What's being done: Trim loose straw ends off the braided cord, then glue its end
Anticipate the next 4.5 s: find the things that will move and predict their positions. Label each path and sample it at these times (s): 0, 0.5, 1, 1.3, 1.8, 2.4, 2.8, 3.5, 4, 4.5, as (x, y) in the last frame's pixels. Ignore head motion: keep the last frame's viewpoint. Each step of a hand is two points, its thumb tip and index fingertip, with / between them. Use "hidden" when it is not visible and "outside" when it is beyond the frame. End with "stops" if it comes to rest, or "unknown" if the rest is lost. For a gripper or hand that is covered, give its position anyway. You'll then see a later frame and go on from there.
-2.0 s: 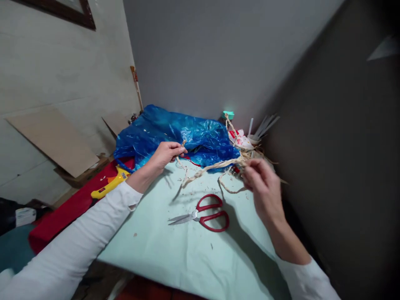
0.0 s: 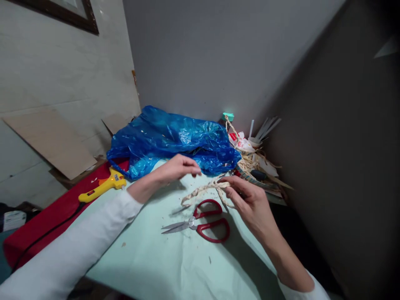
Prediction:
braided straw cord: (216, 184) (221, 177) (240, 167) (226, 168) (224, 184) (218, 181) (217, 183) (220, 182) (236, 173) (246, 178)
thin loose straw scrap: hidden (188, 210) (188, 210) (188, 210) (160, 246) outside hidden hidden hidden hidden
left hand: (202, 173)/(200, 175) (211, 157)/(209, 164) (191, 172)/(185, 187) (166, 161)/(162, 174) (169, 171)/(168, 183) (166, 163)/(166, 172) (168, 164)/(168, 173) (187, 191)/(184, 205) (183, 189)/(185, 200) (182, 192)/(182, 205)
right hand: (223, 187)/(218, 188) (225, 183)/(223, 188) (261, 171)/(255, 169) (233, 179)/(235, 167) (185, 217)/(187, 222) outside (128, 287)/(127, 247) (198, 183)/(194, 180) (234, 175)/(229, 177) (227, 181)/(220, 181)

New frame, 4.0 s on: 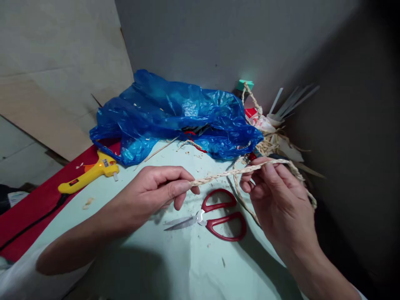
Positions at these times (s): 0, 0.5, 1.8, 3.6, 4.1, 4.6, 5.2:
braided straw cord: (275, 162) (299, 170) (305, 215) (241, 177) (231, 152) (245, 146) (250, 146)
red-handled scissors: (207, 217) (207, 217) (207, 217) (194, 228) (207, 216) (223, 200) (224, 203)
left hand: (192, 182)/(193, 196) (190, 185)/(190, 202) (195, 189)/(198, 200) (168, 159)/(169, 158) (169, 156)/(167, 157) (183, 178)/(181, 172) (199, 194)/(202, 188)
right hand: (265, 163)/(256, 165) (259, 173)/(247, 172) (227, 195)/(214, 193) (211, 239)/(194, 223) unknown

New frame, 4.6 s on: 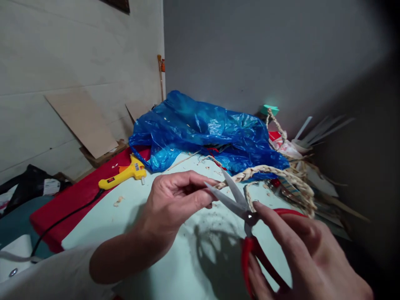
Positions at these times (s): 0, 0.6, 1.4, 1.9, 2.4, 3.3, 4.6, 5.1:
braided straw cord: (288, 175) (291, 175) (289, 177) (293, 178) (290, 219) (266, 217) (242, 225) (247, 233)
red-handled scissors: (252, 223) (254, 226) (260, 225) (255, 236) (379, 214) (298, 215) (276, 228) (283, 230)
left hand: (218, 194)/(220, 188) (232, 212)/(238, 207) (232, 209)/(236, 216) (223, 194)/(225, 186) (219, 189)/(218, 201) (218, 190)/(219, 195) (230, 216)/(232, 223) (229, 217)/(219, 236)
right hand: (250, 242)/(255, 204) (247, 228)/(258, 195) (264, 230)/(265, 201) (263, 231)/(256, 208) (328, 210)/(325, 186) (271, 218)/(265, 202) (249, 235)/(247, 213) (258, 241)/(255, 209)

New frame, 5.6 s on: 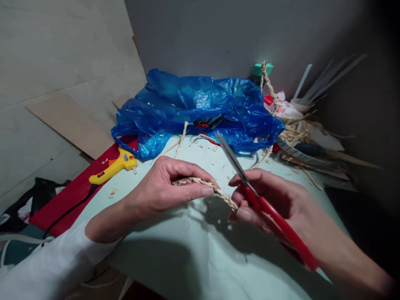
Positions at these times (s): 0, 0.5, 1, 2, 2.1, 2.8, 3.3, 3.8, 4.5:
braided straw cord: (225, 197) (203, 179) (199, 179) (185, 178) (187, 178) (226, 189) (201, 175) (199, 173) (223, 191)
red-handled scissors: (255, 197) (252, 197) (246, 200) (245, 206) (245, 204) (266, 189) (250, 198) (247, 198) (262, 195)
left hand: (213, 189)/(215, 190) (204, 183)/(205, 187) (208, 188)/(211, 189) (208, 194)/(210, 194) (209, 192)/(210, 193) (200, 171)/(204, 180) (205, 170)/(204, 178) (207, 175)/(203, 184) (209, 181)/(206, 188)
right hand: (233, 211)/(237, 189) (252, 208)/(242, 187) (245, 216)/(231, 189) (258, 214)/(234, 194) (256, 212)/(234, 196) (234, 211)/(239, 193) (244, 210)/(242, 191) (244, 213)/(238, 187) (248, 200)/(244, 187)

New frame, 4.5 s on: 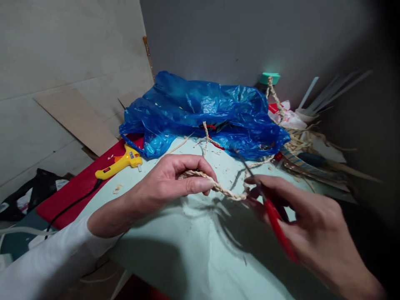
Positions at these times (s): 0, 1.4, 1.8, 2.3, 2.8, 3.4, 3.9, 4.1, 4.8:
braided straw cord: (228, 193) (232, 186) (233, 185) (227, 167) (230, 185) (226, 192) (230, 198) (207, 181) (204, 177)
red-handled scissors: (266, 200) (283, 185) (285, 182) (289, 180) (273, 190) (269, 198) (247, 203) (246, 202) (247, 212)
left hand: (217, 183)/(213, 189) (200, 169)/(207, 172) (206, 180)/(216, 178) (192, 153)/(194, 158) (207, 179)/(214, 179) (211, 181)/(216, 183) (214, 186)/(215, 184) (210, 186)/(211, 188) (211, 178)/(209, 180)
right hand: (252, 204)/(248, 192) (264, 205)/(262, 183) (264, 201)/(259, 181) (264, 194)/(268, 176) (252, 198)/(255, 185) (247, 208)/(249, 197) (238, 222)/(240, 205) (242, 222)/(240, 203) (235, 226)/(231, 218)

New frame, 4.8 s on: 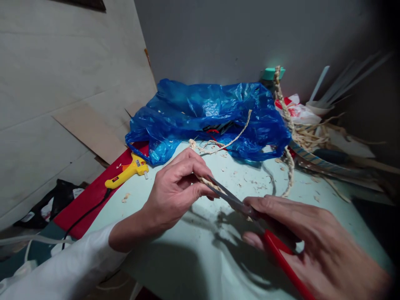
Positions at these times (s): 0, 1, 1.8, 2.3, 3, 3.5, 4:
braided straw cord: (209, 184) (234, 192) (237, 198) (234, 192) (238, 202) (236, 199) (226, 178)
red-handled scissors: (259, 221) (277, 207) (290, 201) (291, 199) (282, 201) (290, 200) (295, 202)
left hand: (217, 185)/(215, 188) (215, 179)/(220, 182) (213, 178)/(210, 187) (208, 170)/(211, 174) (223, 190)/(235, 193) (225, 191)/(228, 191) (201, 161)/(198, 161)
right hand: (247, 236)/(242, 227) (253, 215)/(259, 210) (264, 228)/(264, 198) (269, 228)/(267, 197) (254, 231)/(256, 200) (259, 217)/(258, 198) (266, 221)/(265, 196)

